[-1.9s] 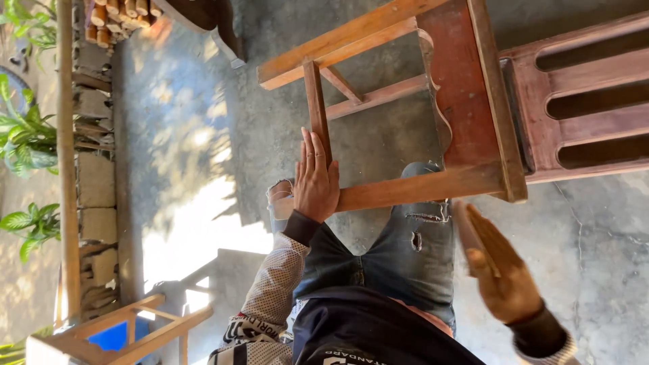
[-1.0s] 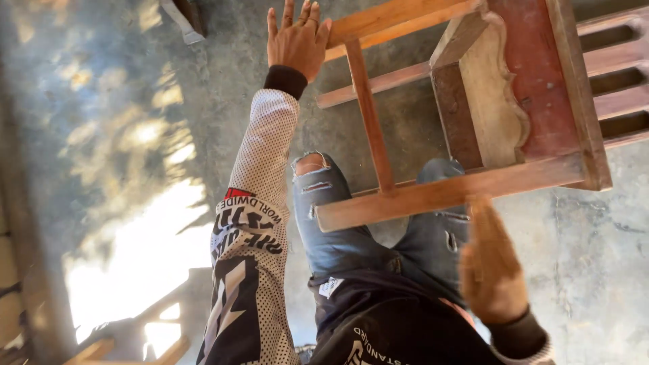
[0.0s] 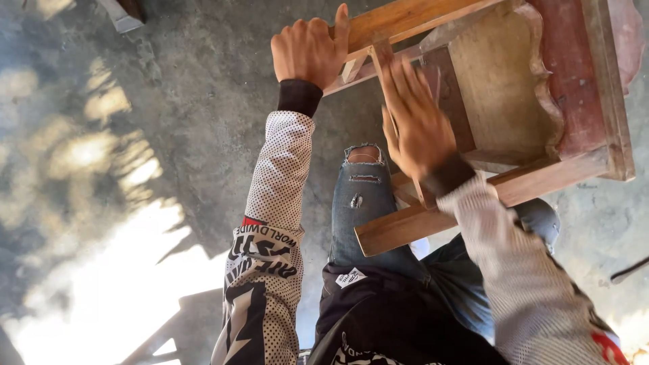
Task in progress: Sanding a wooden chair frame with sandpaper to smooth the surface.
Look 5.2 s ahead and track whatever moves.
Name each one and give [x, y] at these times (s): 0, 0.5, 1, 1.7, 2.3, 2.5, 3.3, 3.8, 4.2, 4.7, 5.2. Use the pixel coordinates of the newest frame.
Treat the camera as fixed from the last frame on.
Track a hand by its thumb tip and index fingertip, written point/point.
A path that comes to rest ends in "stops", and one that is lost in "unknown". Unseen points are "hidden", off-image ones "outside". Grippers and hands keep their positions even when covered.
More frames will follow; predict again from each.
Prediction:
small wooden chair with slatted back: [502, 91] [501, 91] [498, 95] [499, 92] [498, 95] [498, 98] [492, 95] [490, 92] [499, 92] [522, 93] [551, 113]
folded brown sandpaper: [426, 83] [421, 47] [413, 72] [459, 204] [456, 202] [423, 81] [421, 101] [406, 36] [433, 131] [484, 189] [634, 153]
left hand: [341, 10]/[320, 55] [344, 8]/[320, 53] [345, 11]/[322, 53] [343, 14]/[322, 54] [346, 15]/[325, 42] [339, 18]/[324, 44] [341, 14]/[328, 31] [345, 10]/[328, 39] [348, 11]/[324, 45] [353, 17]/[336, 18] [447, 220]/[445, 188]
right hand: [384, 110]/[385, 71] [380, 72]/[381, 33] [384, 101]/[381, 61] [429, 231]/[427, 197] [426, 230]/[424, 198] [390, 108]/[384, 69] [399, 134]/[384, 90] [372, 74]/[368, 32] [403, 160]/[399, 124] [451, 225]/[454, 190] outside

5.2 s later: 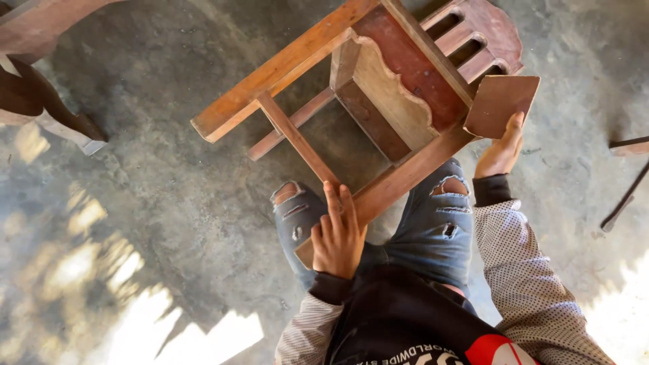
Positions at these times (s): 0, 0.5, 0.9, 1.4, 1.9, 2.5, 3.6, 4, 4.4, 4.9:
small wooden chair with slatted back: [390, 101] [378, 88] [374, 79] [360, 81] [364, 87] [371, 87] [377, 93] stops
folded brown sandpaper: [501, 105] [499, 122] [410, 108] [414, 109] [398, 97] [419, 118] [433, 134] [430, 134] [426, 133] [402, 99]
left hand: [359, 211]/[343, 185] [342, 211]/[304, 188] [319, 169]/[272, 159] [312, 176]/[274, 159] stops
right hand: [523, 107]/[521, 104] [495, 139]/[506, 106] [396, 140]/[398, 101] [406, 138]/[400, 101] [385, 124]/[376, 89] [411, 143]/[409, 106] [420, 160]/[418, 130] [415, 163]/[417, 132] [415, 157]/[416, 125] [388, 124]/[391, 90]

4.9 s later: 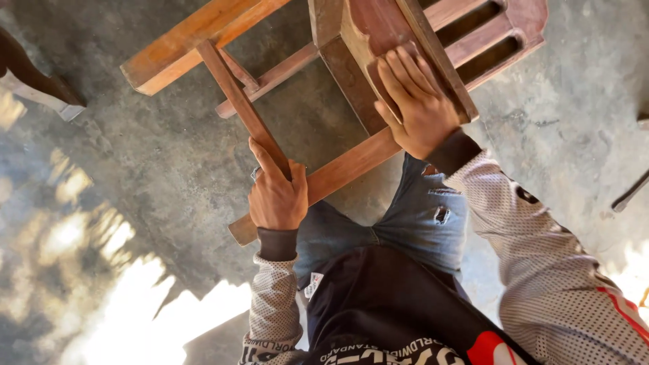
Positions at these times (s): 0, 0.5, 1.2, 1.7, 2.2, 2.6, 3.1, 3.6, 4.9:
small wooden chair with slatted back: [365, 59] [365, 60] [347, 59] [345, 64] [349, 58] [359, 57] [345, 55] [348, 56] [344, 59]
folded brown sandpaper: [393, 71] [388, 60] [384, 65] outside outside [419, 114] [367, 22] [413, 55] outside
right hand: [376, 101]/[381, 60] [367, 92]/[374, 50] [375, 102]/[371, 51] [324, 20]/outside [338, 5]/outside [415, 143]/[411, 99] [358, 49]/outside [425, 45]/[454, 7] [324, 26]/outside

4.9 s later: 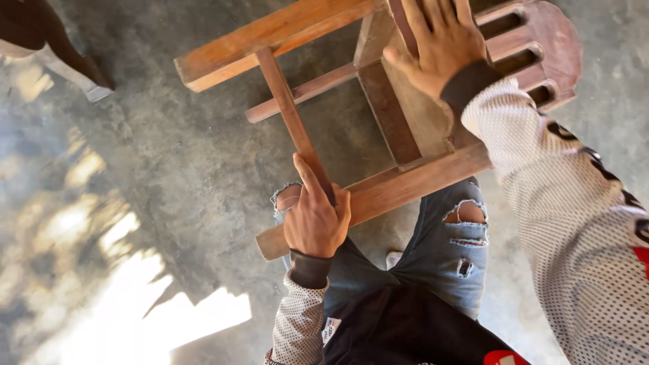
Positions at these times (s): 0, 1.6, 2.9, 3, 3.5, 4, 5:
small wooden chair with slatted back: [408, 86] [413, 92] [409, 81] [411, 80] [416, 82] [421, 81] [440, 72]
folded brown sandpaper: [414, 20] hidden [438, 56] [468, 142] [448, 64] [413, 10] [410, 1]

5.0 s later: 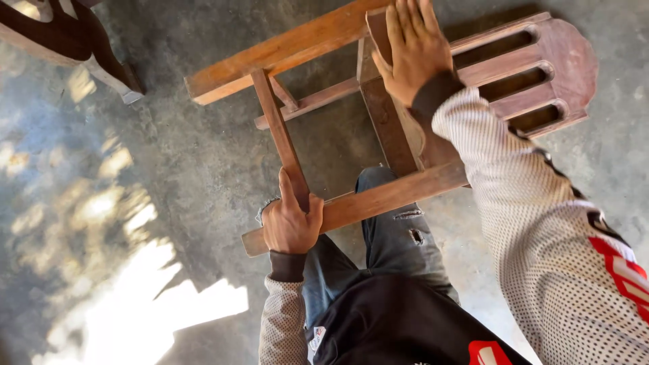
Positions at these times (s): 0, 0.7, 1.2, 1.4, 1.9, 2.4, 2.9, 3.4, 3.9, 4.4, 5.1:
small wooden chair with slatted back: [408, 96] [385, 98] [373, 103] [378, 100] [376, 100] [369, 103] [370, 100] [368, 96] [375, 96] [379, 98] [377, 101]
folded brown sandpaper: [387, 30] [403, 111] [381, 76] [363, 46] [376, 62] [383, 42] [381, 26] [387, 46] [384, 40] [382, 25] [396, 70]
right hand: [373, 52]/[393, 5] [390, 125]/[397, 82] [374, 93]/[377, 49] [359, 66]/[360, 22] [367, 76]/[371, 36] [384, 61]/[373, 25] [376, 45]/[372, 11] [381, 64]/[379, 30] [377, 57]/[374, 24] [373, 44]/[372, 9] [385, 80]/[384, 45]

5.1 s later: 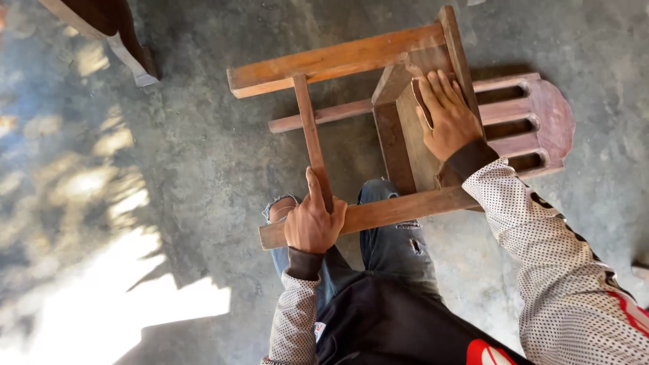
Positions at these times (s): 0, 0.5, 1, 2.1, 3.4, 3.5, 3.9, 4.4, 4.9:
small wooden chair with slatted back: [414, 119] [415, 118] [421, 119] [421, 123] [430, 123] [428, 124] [430, 130] [423, 128] [424, 128]
folded brown sandpaper: [430, 95] [435, 114] [442, 129] [455, 193] [449, 187] [453, 202] [456, 204] [449, 160] [446, 135]
right hand: [419, 102]/[423, 71] [422, 125]/[428, 92] [426, 144]/[434, 116] [437, 200]/[443, 173] [429, 197]/[439, 169] [435, 210]/[444, 182] [437, 207]/[446, 180] [434, 169]/[443, 138] [432, 150]/[439, 119]

